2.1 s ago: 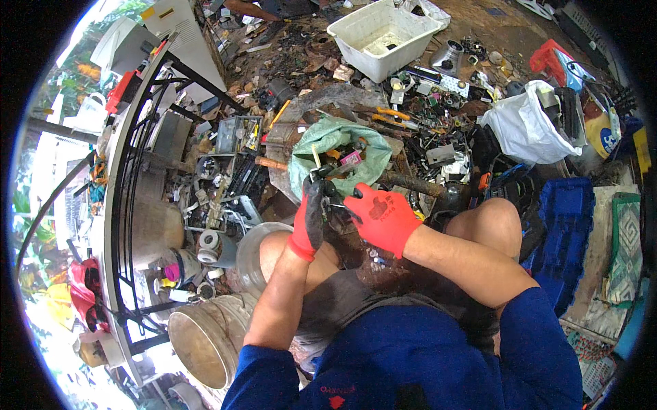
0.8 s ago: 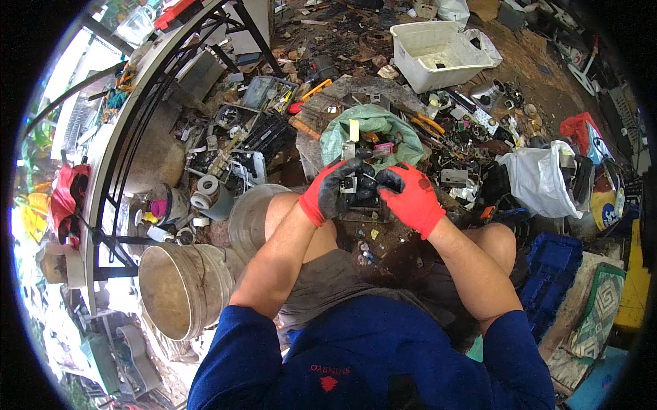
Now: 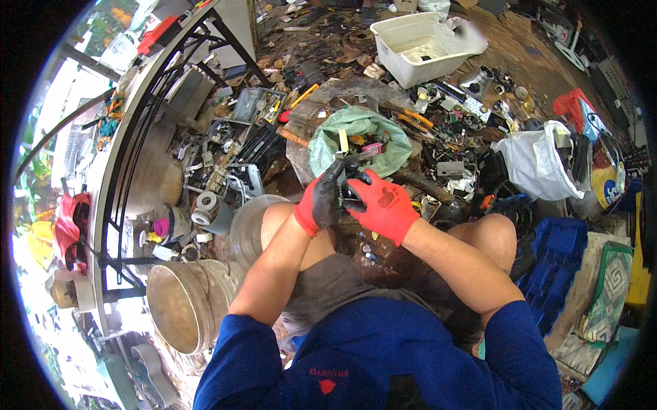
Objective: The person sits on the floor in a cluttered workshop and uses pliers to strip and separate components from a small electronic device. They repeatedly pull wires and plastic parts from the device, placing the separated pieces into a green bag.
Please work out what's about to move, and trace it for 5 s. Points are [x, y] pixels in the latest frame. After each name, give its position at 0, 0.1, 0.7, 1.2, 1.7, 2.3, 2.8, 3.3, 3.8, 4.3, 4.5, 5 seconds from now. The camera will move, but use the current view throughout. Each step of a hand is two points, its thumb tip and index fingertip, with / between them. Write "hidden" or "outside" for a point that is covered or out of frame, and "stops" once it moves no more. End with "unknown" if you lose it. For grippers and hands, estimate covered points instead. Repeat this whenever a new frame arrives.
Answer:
metal bracket mechanism: [342, 176] [341, 177] [345, 165] [344, 181] [87, 151] [194, 155] [272, 165] [359, 199] [383, 205] [359, 214] [352, 209] [293, 200]
cream plastic lever piece: [343, 140] [343, 143] [355, 144] [353, 163] [288, 142] [167, 117] [254, 111] [381, 171] [395, 181] [362, 195] [352, 188] [290, 177]
black and yellow screwdriver: [390, 207] [392, 210] [405, 225] [398, 224] [403, 228] [393, 244] [418, 275] [408, 235] [411, 242] [413, 248] [412, 247] [353, 217]
left hand: [336, 160]/[361, 168] [335, 163]/[359, 171] [351, 178]/[356, 169] [348, 192]/[346, 180] [90, 153]/[92, 152] [164, 150]/[195, 124] [255, 156]/[281, 129] [362, 217]/[351, 179] [384, 221]/[378, 186] [369, 221]/[369, 205] [367, 216]/[366, 201] [307, 205]/[311, 197]
right hand: [350, 209]/[348, 183] [350, 210]/[346, 185] [372, 182]/[374, 173] [369, 185]/[365, 179] [372, 181]/[362, 177] [380, 180]/[365, 183] [408, 215]/[395, 202] [400, 193]/[394, 170] [413, 188]/[404, 176] [387, 201]/[379, 178] [385, 207]/[380, 176] [364, 237]/[356, 211]

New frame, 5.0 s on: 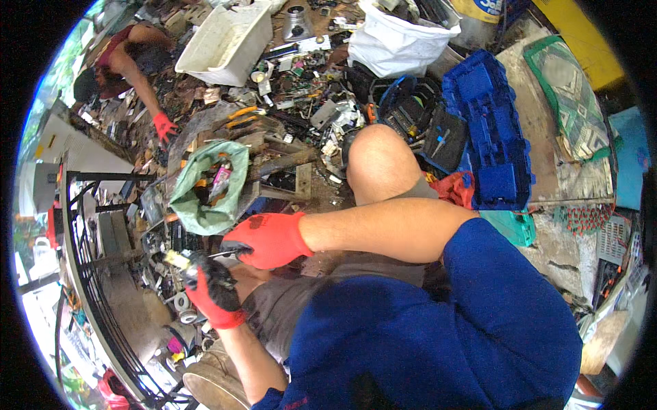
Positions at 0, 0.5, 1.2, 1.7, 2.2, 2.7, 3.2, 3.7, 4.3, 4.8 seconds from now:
metal bracket mechanism: [192, 272] [203, 258] [237, 252] [238, 246] [226, 248] [220, 238] [222, 238] [224, 235] [232, 237] [236, 234]
cream plastic lever piece: [177, 259] [189, 241] [225, 235] [228, 231] [214, 234] [210, 223] [212, 221] [214, 217] [225, 219] [231, 214]
black and yellow screwdriver: [226, 253] [436, 117] hidden hidden hidden hidden hidden hidden hidden hidden
slim yellow and black screwdriver: hidden hidden hidden hidden [362, 101] [236, 208] [242, 222] [244, 221] [247, 220] [252, 221]
left hand: [203, 267]/[203, 258] [218, 260]/[211, 240] [245, 253]/[243, 245] [246, 254]/[241, 240] [231, 250]/[224, 235] [227, 234]/[219, 219] [233, 234]/[220, 221] [239, 237]/[224, 220] [245, 236]/[229, 215] [247, 237]/[229, 217]
right hand: [244, 261]/[228, 245] [419, 93]/[418, 81] [412, 124]/[418, 121] [422, 111]/[431, 106] [355, 79]/[340, 72] [254, 220]/[233, 200] [252, 228]/[224, 211] [256, 226]/[232, 213] [263, 224]/[241, 216] [267, 227]/[246, 219]

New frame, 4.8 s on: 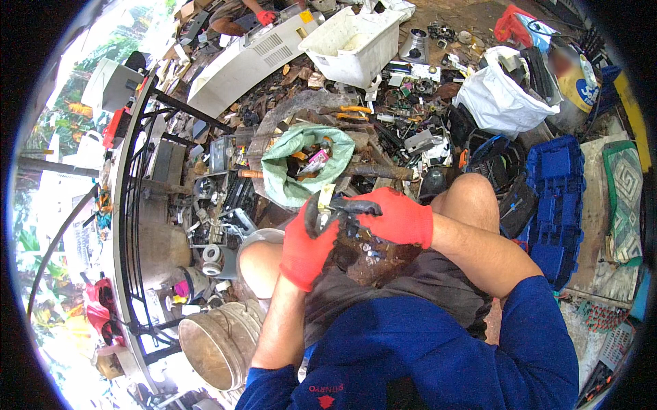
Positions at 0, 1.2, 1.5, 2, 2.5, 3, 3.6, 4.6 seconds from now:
metal bracket mechanism: [323, 215] [323, 211] [321, 218] [331, 226] [330, 224] [332, 220] [334, 217] [335, 214]
slim yellow and black screwdriver: [347, 210] [348, 202] [348, 214] [372, 228] [371, 233] [371, 237] [368, 232] [375, 234]
left hand: [335, 223]/[323, 197] [329, 219]/[324, 196] [330, 224]/[321, 198] [338, 232]/[332, 207] [336, 232]/[330, 209] [337, 227]/[330, 203] [338, 223]/[333, 201] [343, 220]/[341, 204]
right hand: [360, 222]/[341, 206] [360, 210]/[342, 193] [357, 222]/[337, 205] [365, 229]/[346, 220] [361, 230]/[343, 222] [360, 226]/[345, 219] [359, 223]/[347, 216] [363, 219]/[350, 212]

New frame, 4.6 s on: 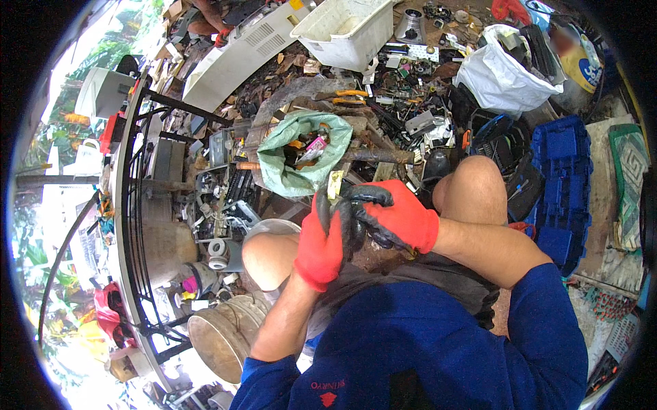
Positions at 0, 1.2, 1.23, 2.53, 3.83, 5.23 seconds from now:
metal bracket mechanism: [334, 203] [345, 209] [345, 208] [345, 209] [335, 227] [340, 205]
cream plastic lever piece: [335, 184] [347, 191] [347, 189] [346, 190] [319, 184] [340, 185]
slim yellow and black screwdriver: [376, 221] [365, 205] [366, 205] [363, 204] [356, 185] [406, 244]
left hand: [342, 209]/[339, 192] [349, 216]/[350, 195] [351, 216]/[351, 195] [349, 218]/[355, 203] [328, 202]/[334, 188] [342, 211]/[332, 186]
right hand: [363, 206]/[349, 200] [372, 210]/[358, 201] [372, 210]/[358, 201] [365, 203]/[362, 194] [355, 193]/[346, 180] [356, 198]/[345, 190]

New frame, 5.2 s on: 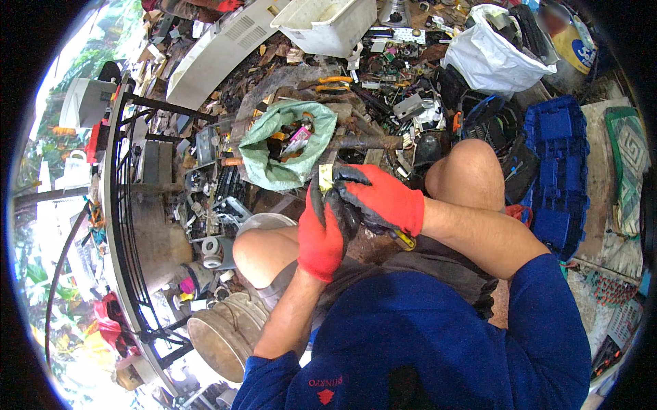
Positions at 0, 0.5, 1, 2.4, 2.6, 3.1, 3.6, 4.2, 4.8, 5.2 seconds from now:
metal bracket mechanism: [326, 197] [321, 194] [324, 190] hidden hidden [334, 196] [335, 231] [329, 195] [355, 211] [354, 199]
cream plastic lever piece: [325, 176] [322, 174] [324, 170] [317, 177] [325, 179] [326, 185] [322, 188] [300, 171] [302, 186] [301, 175]
slim yellow and black screwdriver: [398, 235] [409, 224] [403, 232] [343, 169] [340, 178] hidden hidden hidden [392, 236] [385, 233]
left hand: [329, 203]/[318, 177] [323, 199]/[313, 173] [326, 198]/[315, 168] [318, 192]/[298, 176] [326, 196]/[306, 176] [322, 200]/[315, 187] [305, 194]/[310, 185] [289, 185]/[295, 180] [289, 189]/[295, 177] [284, 187]/[290, 174]
right hand: [342, 189]/[330, 181] [342, 192]/[323, 183] [345, 186]/[329, 179] [343, 192]/[333, 171] [340, 193]/[330, 171] [341, 199]/[334, 185] [336, 192]/[329, 180] [335, 198]/[325, 166] [345, 220]/[328, 203] [336, 189]/[327, 200]

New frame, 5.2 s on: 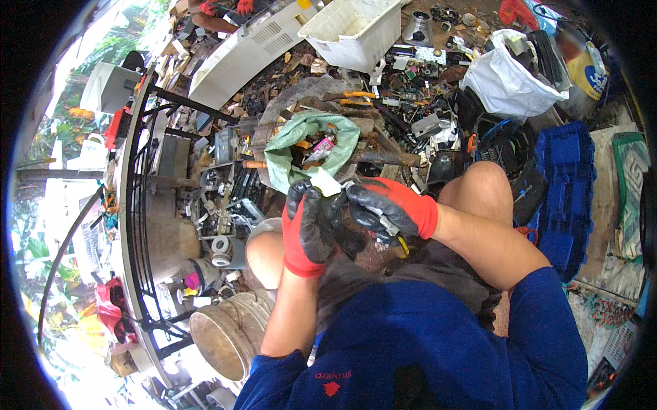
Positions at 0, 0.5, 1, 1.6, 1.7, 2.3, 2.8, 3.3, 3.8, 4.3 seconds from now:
metal bracket mechanism: [374, 210] [355, 202] [351, 201] [371, 222] [375, 223] [372, 226] [342, 223] [344, 238] [371, 181] [378, 179]
cream plastic lever piece: [325, 182] [326, 187] [324, 184] [325, 191] [329, 192] [326, 193] [319, 210] [311, 235] [273, 211] hidden
slim yellow and black screwdriver: [400, 244] hidden hidden [408, 264] [413, 263] [403, 251] hidden hidden hidden hidden
left hand: [308, 193]/[315, 181] [320, 199]/[317, 188] [320, 198]/[310, 186] [308, 204]/[299, 193] [303, 205]/[292, 193] [335, 214]/[320, 182] [322, 223]/[312, 208] [304, 247]/[308, 234] [266, 219]/[274, 214] [258, 252]/[259, 235]
right hand: [358, 199]/[348, 208] [356, 208]/[349, 182] [352, 208]/[347, 185] [369, 247]/[346, 219] [374, 251]/[354, 220] [371, 232]/[347, 213] [344, 245]/[336, 217] [363, 255]/[347, 244] [377, 195]/[371, 178] [376, 188]/[367, 181]

